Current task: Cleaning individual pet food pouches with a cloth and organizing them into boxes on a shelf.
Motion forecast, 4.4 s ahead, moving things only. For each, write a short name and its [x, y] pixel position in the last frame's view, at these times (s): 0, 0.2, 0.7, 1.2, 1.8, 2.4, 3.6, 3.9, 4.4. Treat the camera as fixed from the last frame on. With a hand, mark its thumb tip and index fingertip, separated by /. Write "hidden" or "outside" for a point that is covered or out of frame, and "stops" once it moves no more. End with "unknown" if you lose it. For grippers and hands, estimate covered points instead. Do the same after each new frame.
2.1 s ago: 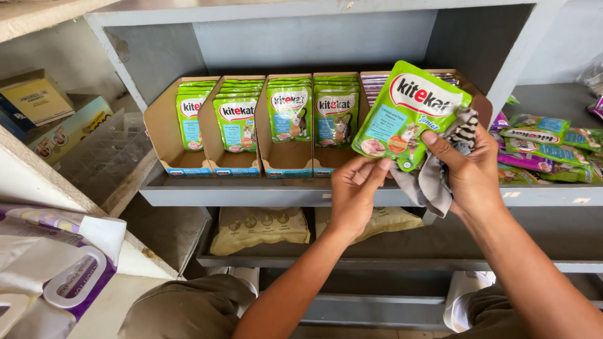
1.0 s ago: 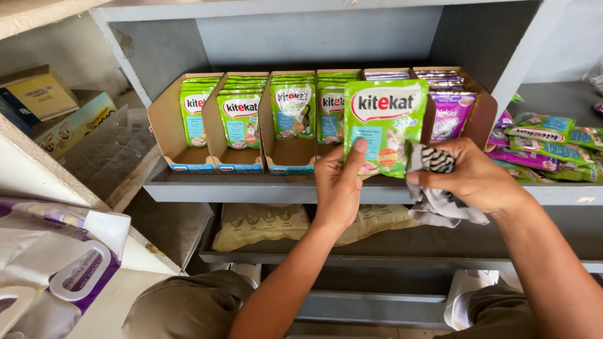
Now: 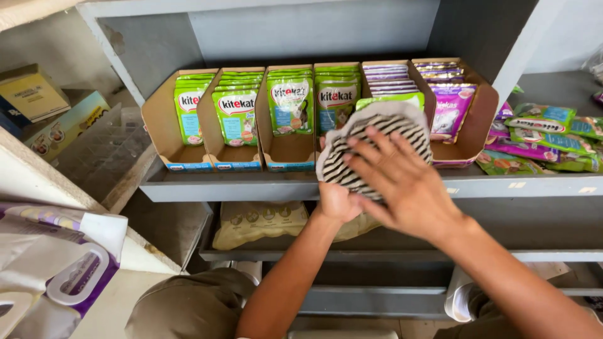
green Kitekat Junior cat food pouch: [388, 104] [362, 170] [359, 170] [389, 106] [417, 113] [366, 119] [372, 113] [371, 117] [369, 123]
black-and-white striped cloth: [372, 151] [391, 137] [393, 144] [381, 155] [379, 157] [376, 162] [384, 157] [382, 153] [378, 171]
left hand: [324, 149]/[359, 131] [320, 147]/[375, 129] [319, 149]/[379, 127] [314, 154]/[363, 134] [325, 159]/[374, 140] [305, 152]/[353, 127] [327, 155]/[372, 139] [325, 155]/[374, 134] [308, 148]/[357, 128]
right hand: [356, 189]/[356, 144] [367, 179]/[372, 136] [372, 169]/[378, 124] [361, 192]/[355, 151] [361, 184]/[362, 138] [363, 188]/[361, 145] [366, 190]/[361, 143] [369, 186]/[362, 139] [365, 204]/[354, 164]

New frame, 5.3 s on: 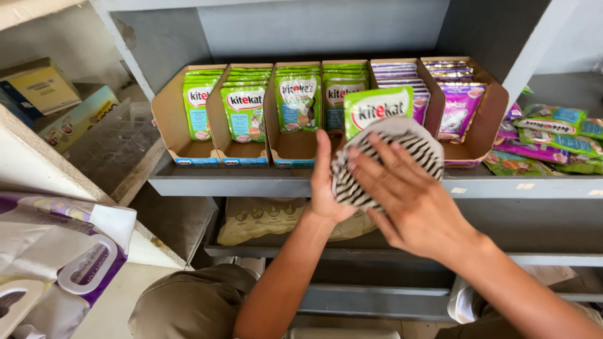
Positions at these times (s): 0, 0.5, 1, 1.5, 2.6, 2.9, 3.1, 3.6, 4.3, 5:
green Kitekat Junior cat food pouch: [379, 115] [365, 124] [375, 120] [365, 127] [379, 119] [376, 122] [369, 127] [344, 127] [356, 125] [360, 129]
black-and-white striped cloth: [386, 165] [393, 155] [379, 163] [384, 174] [384, 168] [382, 171] [383, 177] [405, 196] [397, 193] [395, 195]
left hand: [319, 136]/[379, 127] [328, 137]/[370, 120] [316, 141]/[371, 131] [332, 139]/[372, 121] [320, 142]/[376, 135] [313, 140]/[369, 126] [308, 136]/[374, 121] [316, 132]/[342, 106] [329, 135]/[354, 112] [335, 134]/[359, 119]
right hand: [368, 201]/[360, 153] [375, 194]/[376, 141] [368, 201]/[359, 154] [369, 212]/[365, 163] [376, 199]/[370, 148] [373, 206]/[362, 157] [371, 217]/[354, 171] [407, 163]/[402, 164] [394, 171]/[399, 165] [380, 169]/[389, 166]

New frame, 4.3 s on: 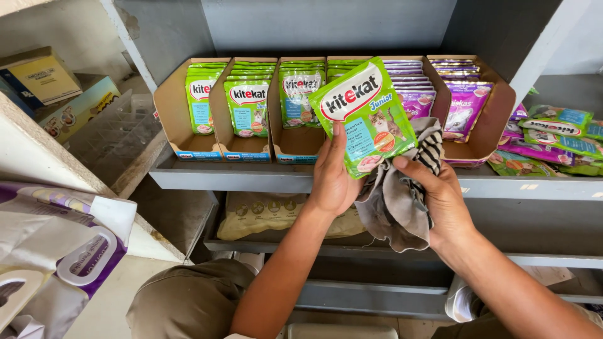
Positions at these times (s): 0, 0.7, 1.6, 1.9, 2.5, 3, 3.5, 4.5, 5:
green Kitekat Junior cat food pouch: [364, 118] [367, 122] [368, 115] [366, 116] [354, 114] [346, 119] [352, 116] [348, 118] [355, 120]
black-and-white striped cloth: [403, 188] [401, 191] [380, 160] [385, 167] [393, 158] [398, 154] [377, 175] [388, 160] [380, 172]
left hand: [336, 127]/[361, 105] [341, 127]/[367, 112] [322, 130]/[367, 112] [331, 131]/[370, 126] [334, 119]/[372, 97] [326, 122]/[367, 92] [322, 123]/[355, 99] [325, 119]/[367, 90] [328, 121]/[374, 95]
right hand: [401, 166]/[405, 160] [387, 164]/[395, 161] [373, 197]/[380, 157] [359, 204]/[355, 164] [376, 201]/[368, 158] [382, 191]/[379, 147] [374, 208]/[364, 166] [384, 192]/[375, 152] [375, 203]/[367, 165]

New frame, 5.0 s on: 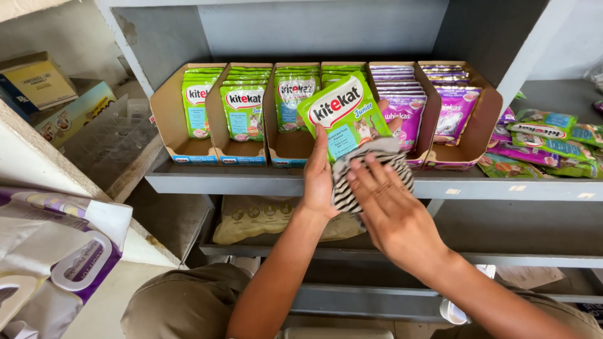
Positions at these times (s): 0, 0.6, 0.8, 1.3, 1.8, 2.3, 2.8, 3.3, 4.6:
green Kitekat Junior cat food pouch: [346, 122] [347, 123] [361, 124] [363, 138] [360, 110] [362, 120] [371, 110] [380, 101] [359, 130]
black-and-white striped cloth: [371, 174] [410, 145] [369, 171] [392, 156] [379, 149] [392, 145] [390, 144] [384, 148] [459, 113]
left hand: [319, 124]/[365, 98] [324, 125]/[359, 102] [313, 132]/[362, 121] [315, 136]/[383, 127] [318, 142]/[376, 124] [310, 141]/[382, 123] [316, 141]/[382, 119] [311, 142]/[370, 120] [339, 135]/[352, 114]
right hand: [367, 205]/[359, 167] [416, 170]/[410, 131] [373, 197]/[357, 171] [372, 178]/[374, 136] [366, 172]/[372, 140] [366, 172]/[377, 126] [373, 169]/[375, 129] [362, 175]/[367, 132] [455, 121]/[494, 88]

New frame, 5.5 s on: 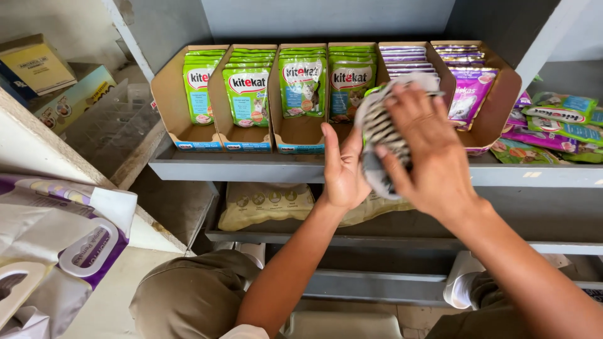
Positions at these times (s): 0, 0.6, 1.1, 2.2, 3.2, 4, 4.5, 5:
green Kitekat Junior cat food pouch: [375, 91] [372, 101] [400, 92] [383, 89] [357, 99] [344, 103] [362, 104] [366, 90]
black-and-white striped cloth: [396, 134] [389, 143] [387, 143] [391, 138] [375, 160] [382, 142] [379, 134] [379, 141]
left hand: [324, 128]/[379, 102] [310, 124]/[375, 105] [330, 127]/[385, 109] [319, 121]/[387, 108] [313, 117]/[339, 99] [311, 108]/[346, 83] [320, 117]/[378, 102] [314, 121]/[376, 110]
right hand: [380, 153]/[388, 103] [377, 164]/[384, 118] [378, 168]/[379, 115] [375, 178]/[372, 123] [365, 200]/[357, 151] [382, 174]/[379, 126] [384, 164]/[375, 116] [375, 175]/[365, 126]

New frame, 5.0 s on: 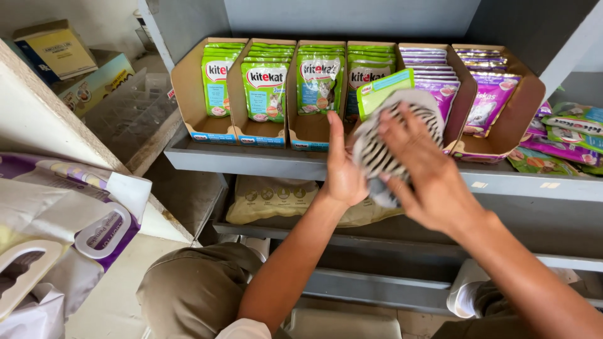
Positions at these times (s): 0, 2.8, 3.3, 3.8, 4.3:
green Kitekat Junior cat food pouch: [384, 90] hidden [212, 49] [231, 65] [219, 70]
black-and-white striped cloth: [396, 141] [214, 130] [218, 131] stops
right hand: [389, 176]/[383, 126] [217, 141]/[212, 118] [221, 144]/[222, 123] [220, 142]/[229, 126] [220, 143]/[227, 126]

